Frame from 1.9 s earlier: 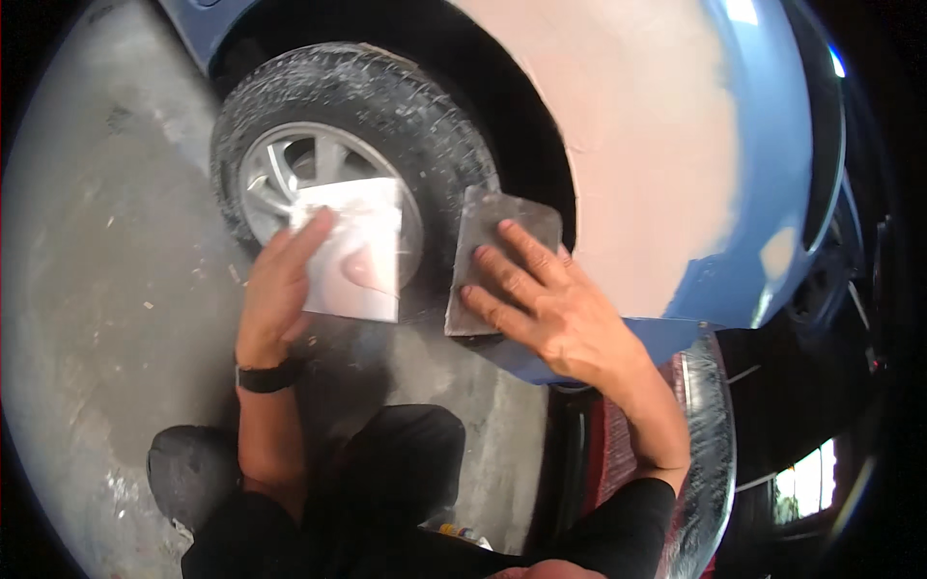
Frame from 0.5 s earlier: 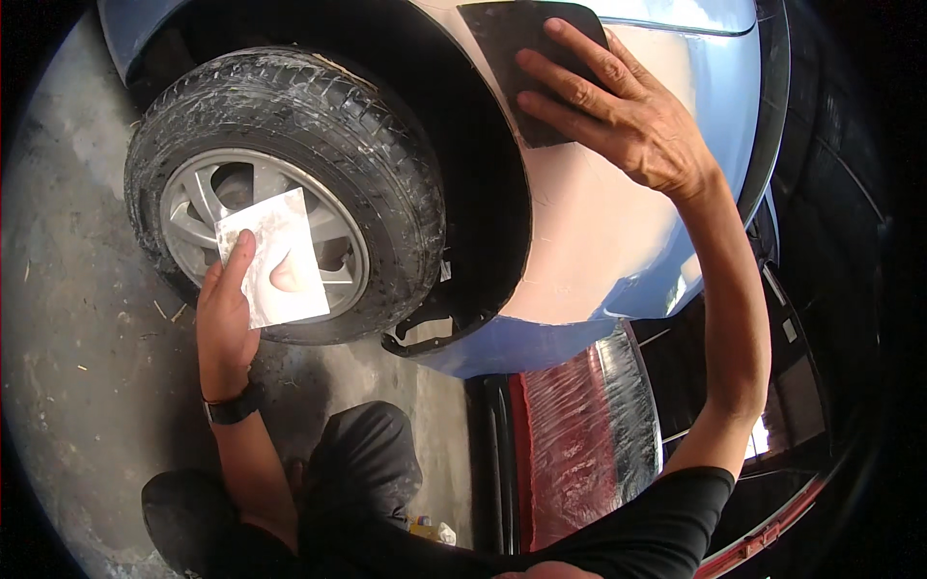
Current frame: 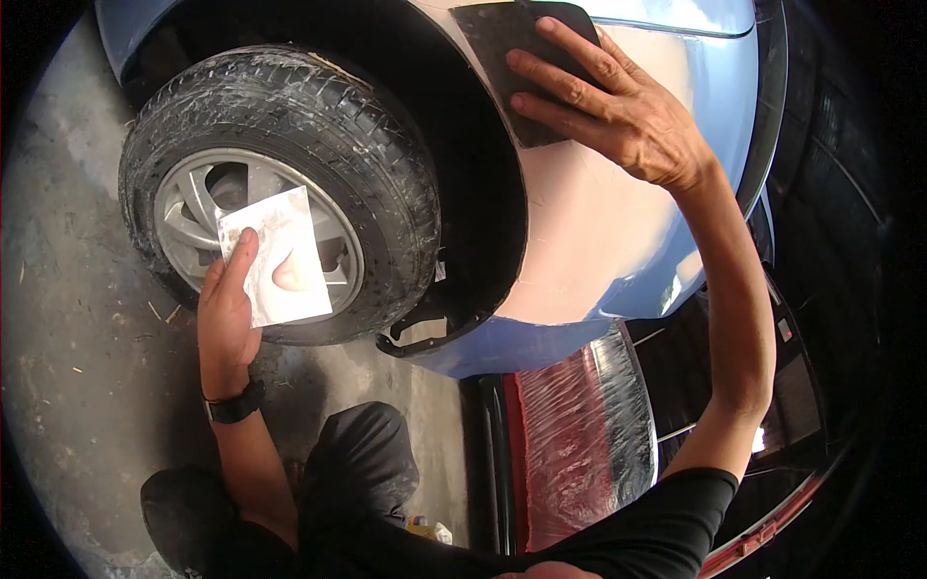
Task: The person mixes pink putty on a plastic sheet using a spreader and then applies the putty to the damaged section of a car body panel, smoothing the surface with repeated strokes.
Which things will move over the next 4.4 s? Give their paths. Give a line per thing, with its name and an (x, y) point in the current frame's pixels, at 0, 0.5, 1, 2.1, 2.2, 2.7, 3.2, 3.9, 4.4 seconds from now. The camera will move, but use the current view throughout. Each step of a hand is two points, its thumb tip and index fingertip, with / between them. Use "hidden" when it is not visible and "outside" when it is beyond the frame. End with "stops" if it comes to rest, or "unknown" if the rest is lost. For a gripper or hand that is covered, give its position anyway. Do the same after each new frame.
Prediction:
shiny mixing sheet with pink putty: (275, 258) (277, 257) (270, 256) (277, 264) (273, 263) (292, 279) (295, 290) (355, 341) (363, 383)
dark flat putty spreader: (530, 69) (528, 69) (536, 49) (584, 82) (600, 84) (619, 122) (617, 163) (419, 357) (392, 354)
left hand: (240, 236)/(263, 226) (243, 235)/(263, 225) (238, 233)/(258, 226) (242, 242)/(261, 234) (239, 241)/(260, 233) (258, 254)/(281, 245) (263, 269)/(284, 258) (349, 326)/(345, 320) (359, 360)/(346, 404)
right hand: (575, 118)/(524, 97) (573, 113)/(528, 93) (580, 95)/(522, 74) (610, 123)/(562, 97) (621, 127)/(575, 99) (625, 160)/(593, 132) (614, 200)/(591, 170) (422, 382)/(426, 360) (396, 389)/(395, 364)

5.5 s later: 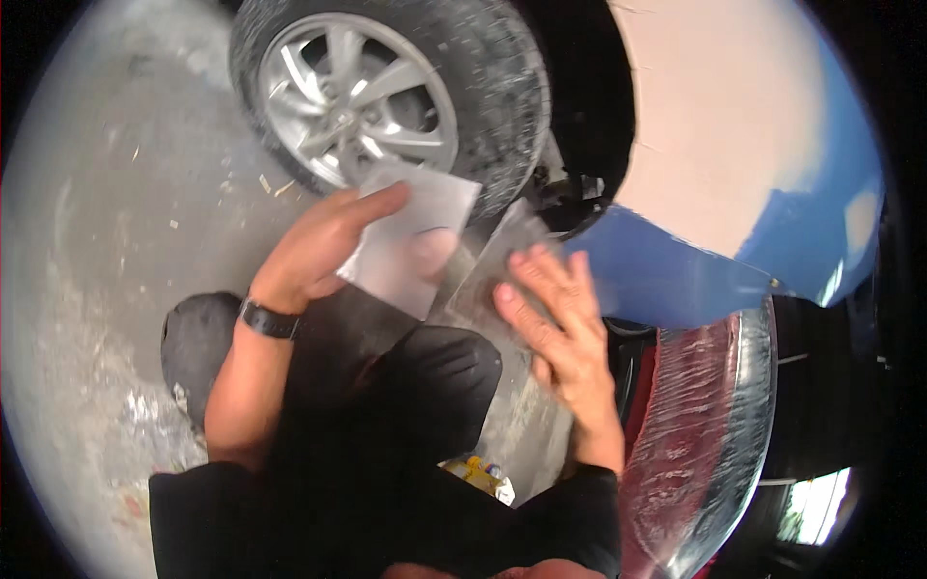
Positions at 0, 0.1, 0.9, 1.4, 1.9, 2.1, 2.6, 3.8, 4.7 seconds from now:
shiny mixing sheet with pink putty: (410, 239) (417, 240) (395, 195) (395, 197) (397, 200) (403, 202) (402, 207) (415, 217) (353, 183)
dark flat putty spreader: (507, 275) (536, 259) (721, 59) (745, 96) (745, 127) (703, 144) (699, 175) (638, 291) (421, 256)
left hand: (386, 183)/(413, 202) (408, 189)/(431, 211) (382, 160)/(402, 169) (381, 161)/(403, 168) (385, 165)/(407, 172) (390, 167)/(411, 176) (393, 174)/(411, 181) (399, 192)/(413, 200) (322, 156)/(364, 190)
right hand: (533, 317)/(501, 285) (544, 308)/(507, 278) (742, 113)/(691, 59) (745, 150)/(711, 98) (744, 178)/(709, 133) (708, 196)/(675, 155) (697, 221)/(672, 180) (628, 312)/(639, 274) (454, 303)/(424, 267)

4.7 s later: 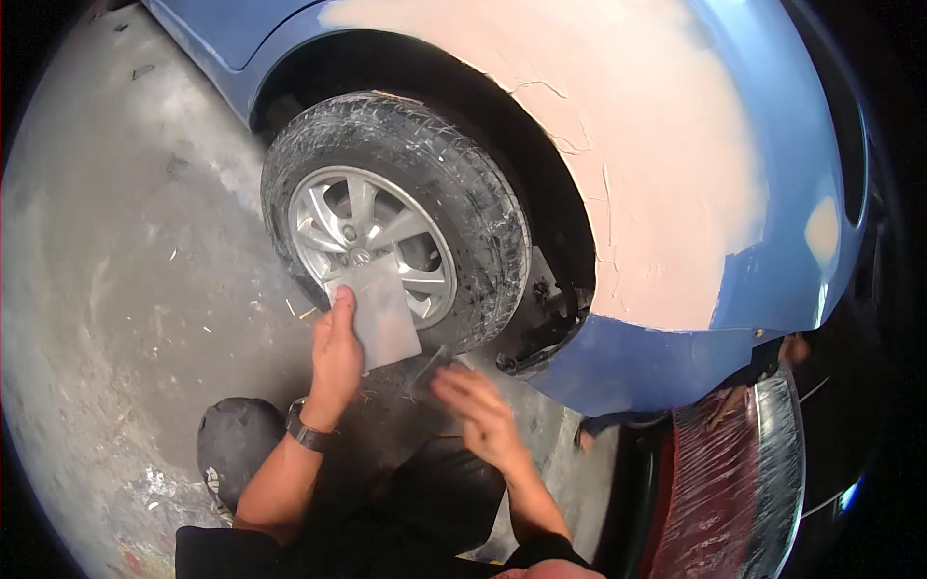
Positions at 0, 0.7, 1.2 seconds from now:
shiny mixing sheet with pink putty: (374, 314) (375, 317) (416, 361)
dark flat putty spreader: (432, 373) (531, 327) (497, 363)
left hand: (348, 291)/(382, 320) (371, 291)/(393, 293) (411, 324)/(425, 332)
right hand: (462, 411)/(434, 383) (537, 371)/(549, 334) (514, 407)/(474, 391)

